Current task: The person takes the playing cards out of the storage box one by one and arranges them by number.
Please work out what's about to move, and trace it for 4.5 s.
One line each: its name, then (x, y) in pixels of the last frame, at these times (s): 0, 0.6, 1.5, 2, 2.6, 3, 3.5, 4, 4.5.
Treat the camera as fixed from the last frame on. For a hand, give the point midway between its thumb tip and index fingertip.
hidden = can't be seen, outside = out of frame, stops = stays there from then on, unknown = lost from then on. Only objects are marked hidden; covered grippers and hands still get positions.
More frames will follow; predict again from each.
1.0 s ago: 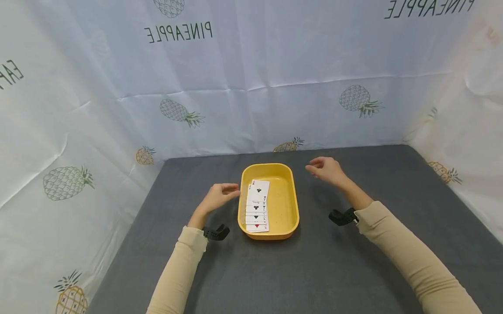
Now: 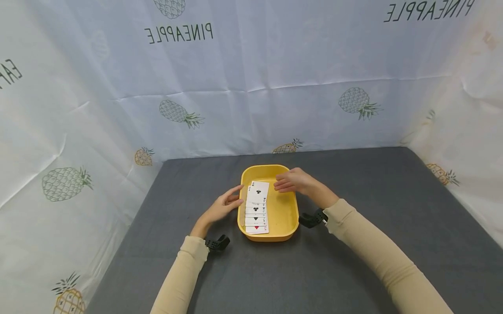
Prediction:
ace of clubs card: (259, 192) (259, 192) (256, 193) (256, 194) (259, 186) (267, 179) (291, 173) (308, 175) (312, 181)
right hand: (277, 179) (270, 184) (265, 188) (262, 191) (266, 182) (277, 176) (301, 169) (316, 171) (321, 178)

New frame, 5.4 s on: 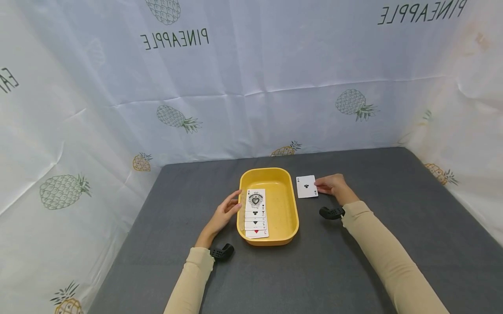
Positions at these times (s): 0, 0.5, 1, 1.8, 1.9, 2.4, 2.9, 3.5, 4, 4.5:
right hand: (318, 183) (321, 183) (317, 179) (287, 180) (283, 182) (267, 188) (263, 191) (264, 197) (262, 199) (264, 202)

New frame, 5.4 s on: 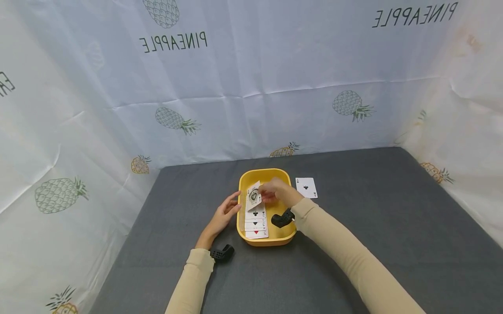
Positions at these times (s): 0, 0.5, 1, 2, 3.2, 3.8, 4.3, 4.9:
ace of spades card: (254, 196) (257, 188) (270, 178) (313, 172) (329, 184) (330, 187) (330, 188) (328, 190)
right hand: (258, 195) (264, 185) (279, 177) (321, 173) (340, 184) (342, 186) (343, 187) (334, 183)

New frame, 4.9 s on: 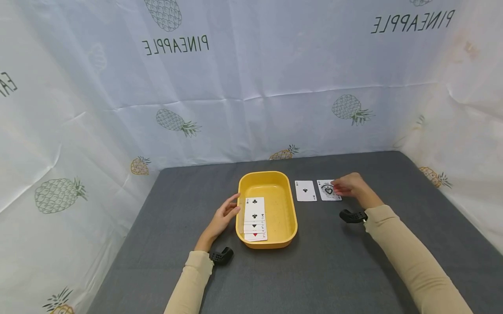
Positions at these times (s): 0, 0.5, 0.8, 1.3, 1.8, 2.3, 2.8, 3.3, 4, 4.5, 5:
right hand: (333, 186) (313, 183) (297, 184) (275, 191) (262, 196) (262, 199) (262, 203) (262, 205) (261, 205) (263, 203) (262, 199)

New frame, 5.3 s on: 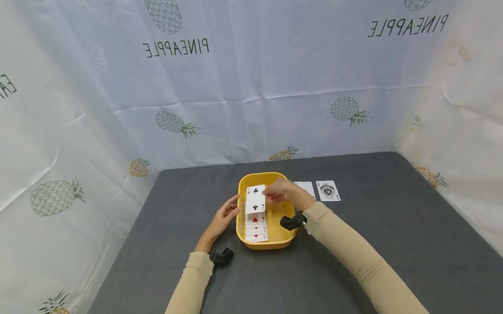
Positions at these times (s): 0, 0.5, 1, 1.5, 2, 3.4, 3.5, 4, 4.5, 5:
two of clubs card: (255, 199) (260, 193) (277, 187) (296, 186) (307, 199) (303, 208) (303, 207) (316, 221) stops
right hand: (262, 196) (268, 189) (284, 184) (305, 185) (319, 198) (318, 211) (318, 212) (321, 215) (316, 208) (292, 197)

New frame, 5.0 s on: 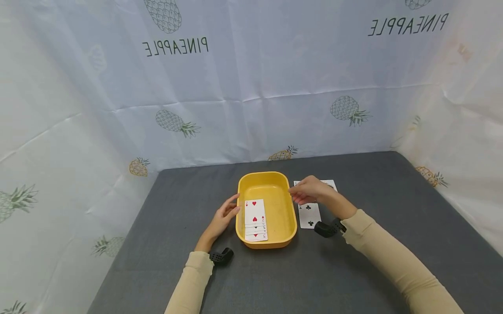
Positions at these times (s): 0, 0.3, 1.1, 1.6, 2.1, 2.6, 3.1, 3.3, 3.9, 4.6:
two of hearts card: (255, 211) (255, 211) (255, 211) (254, 212) (254, 212) (253, 211) (253, 207) (254, 204) (257, 195) (289, 187)
right hand: (291, 196) (274, 197) (262, 199) (262, 202) (260, 207) (258, 204) (259, 201) (258, 198) (263, 189) (295, 182)

